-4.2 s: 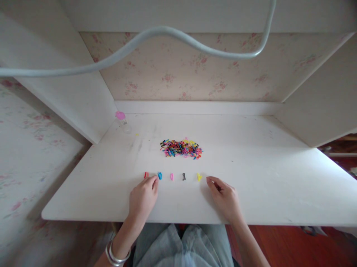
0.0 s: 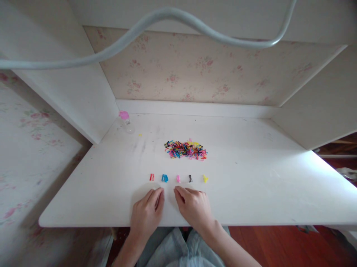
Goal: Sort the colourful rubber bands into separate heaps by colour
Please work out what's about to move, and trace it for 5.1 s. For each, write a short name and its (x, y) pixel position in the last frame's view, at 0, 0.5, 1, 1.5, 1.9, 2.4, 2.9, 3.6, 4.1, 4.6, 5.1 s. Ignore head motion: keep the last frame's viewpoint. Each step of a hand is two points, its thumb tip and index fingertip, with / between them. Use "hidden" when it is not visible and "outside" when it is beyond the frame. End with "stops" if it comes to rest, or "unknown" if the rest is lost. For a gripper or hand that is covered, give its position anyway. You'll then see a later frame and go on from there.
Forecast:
yellow rubber band: hidden hidden hidden hidden hidden (171, 148) (196, 168) (207, 178) (208, 178) (207, 178) (204, 177)
left hand: (162, 196)/(164, 192) (168, 180)/(168, 179) (173, 159)/(172, 159) (175, 158)/(173, 158) (175, 158)/(174, 158) (172, 151)/(171, 152) (194, 167)/(196, 170) (205, 176)/(210, 172) (197, 167)/(200, 164) (136, 183)/(134, 180) (131, 185)/(128, 182)
right hand: (178, 190)/(177, 196) (218, 177)/(215, 184) (223, 176)/(217, 181) (224, 176)/(217, 181) (223, 177)/(216, 182) (223, 177)/(216, 182) (222, 177)/(215, 183) (222, 177)/(216, 182) (215, 182)/(212, 184) (208, 184)/(208, 181) (206, 184)/(205, 181)

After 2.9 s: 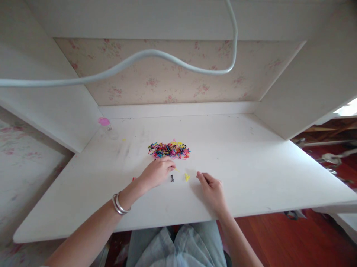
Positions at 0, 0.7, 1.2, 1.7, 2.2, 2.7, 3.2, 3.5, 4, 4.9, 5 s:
yellow rubber band: (175, 168) (187, 176) (188, 176) (187, 176) (185, 176) (184, 177) hidden hidden hidden hidden hidden
red rubber band: hidden hidden hidden (186, 157) (186, 157) (186, 157) (186, 157) (186, 157) (186, 159) (133, 181) (132, 182)
left hand: (173, 167)/(176, 169) (185, 174)/(191, 170) (173, 167)/(178, 164) (115, 188)/(114, 185) (111, 191)/(109, 188) (110, 192)/(110, 189) stops
right hand: (199, 174)/(196, 180) (199, 174)/(196, 180) (193, 180)/(192, 182) (188, 182)/(190, 179) (186, 183)/(186, 180) (189, 177)/(189, 177) (191, 159)/(187, 158) (189, 159)/(187, 156) (190, 159)/(188, 159) (141, 178)/(138, 180) (139, 176)/(135, 179)

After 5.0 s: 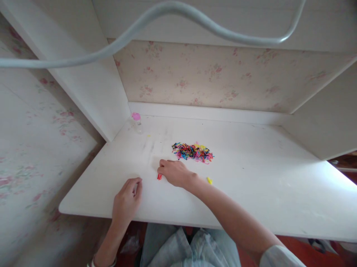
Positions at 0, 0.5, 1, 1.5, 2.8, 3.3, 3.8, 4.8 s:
black rubber band: hidden hidden hidden hidden (181, 158) (195, 179) (195, 179) hidden
left hand: (141, 183)/(141, 181) (140, 184)/(141, 181) (142, 184)/(142, 180) (170, 171)/(170, 171) (183, 160)/(181, 160) (196, 183)/(194, 186) (195, 184)/(195, 185) (142, 185)/(140, 183)
right hand: (168, 172)/(163, 175) (166, 169)/(165, 173) (217, 172)/(213, 172) (228, 175)/(223, 175) (228, 175)/(223, 176) (228, 176)/(222, 176) (228, 176)/(223, 176) (197, 182)/(195, 184)

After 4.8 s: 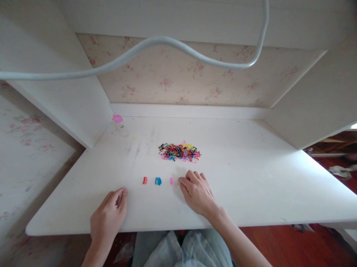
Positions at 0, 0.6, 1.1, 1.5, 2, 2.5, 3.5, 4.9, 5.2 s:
pink rubber band: (194, 162) (195, 163) (195, 164) (174, 182) stops
right hand: (182, 183)/(181, 186) (199, 167)/(195, 166) (198, 166)/(196, 167) (178, 183)/(177, 186) (176, 184)/(175, 188) (196, 166)/(193, 166) (196, 159)/(194, 160) (202, 158)/(199, 155) (201, 158)/(198, 156)

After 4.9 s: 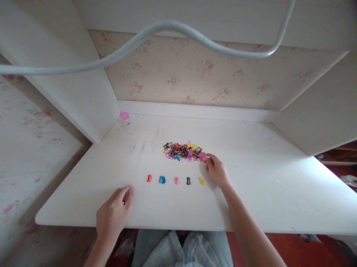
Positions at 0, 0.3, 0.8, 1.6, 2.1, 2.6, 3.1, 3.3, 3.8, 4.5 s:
pink rubber band: (204, 157) (204, 157) (204, 158) (179, 181) (177, 180) (178, 181) (178, 181) (178, 181) hidden hidden
left hand: (130, 191)/(129, 189) (131, 191)/(128, 189) (130, 191)/(129, 189) (131, 191)/(129, 189) (131, 191)/(130, 189) (130, 191)/(129, 189) (134, 190)/(133, 189) (154, 187)/(153, 186) (182, 165)/(179, 167) (178, 160)/(174, 161)
right hand: (207, 158)/(204, 156) (207, 158)/(203, 156) (206, 159)/(205, 158) (183, 185)/(180, 186) (179, 186)/(178, 186) (182, 187)/(183, 187) (218, 176)/(217, 180) (218, 178)/(216, 180) stops

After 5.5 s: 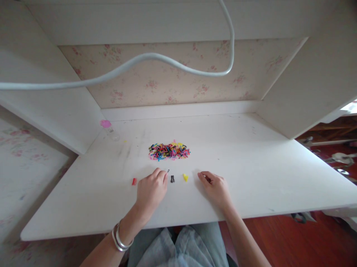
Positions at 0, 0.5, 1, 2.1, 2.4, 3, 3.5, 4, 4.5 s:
black rubber band: (168, 171) (163, 168) (164, 167) (170, 178) (171, 178) (173, 179) (173, 179) hidden hidden
left hand: (166, 174)/(164, 176) (155, 159)/(155, 163) (160, 166)/(159, 171) (170, 183)/(169, 188) (162, 181)/(162, 184) (166, 180)/(168, 185) (126, 188)/(127, 184) (118, 192)/(119, 188) (119, 192)/(121, 189)
right hand: (201, 174)/(198, 176) (201, 174)/(199, 176) (200, 174)/(199, 176) (200, 174)/(199, 177) (200, 174)/(198, 177) (200, 175)/(198, 177) (196, 173)/(196, 175) (177, 161)/(180, 163) (176, 160)/(178, 162)

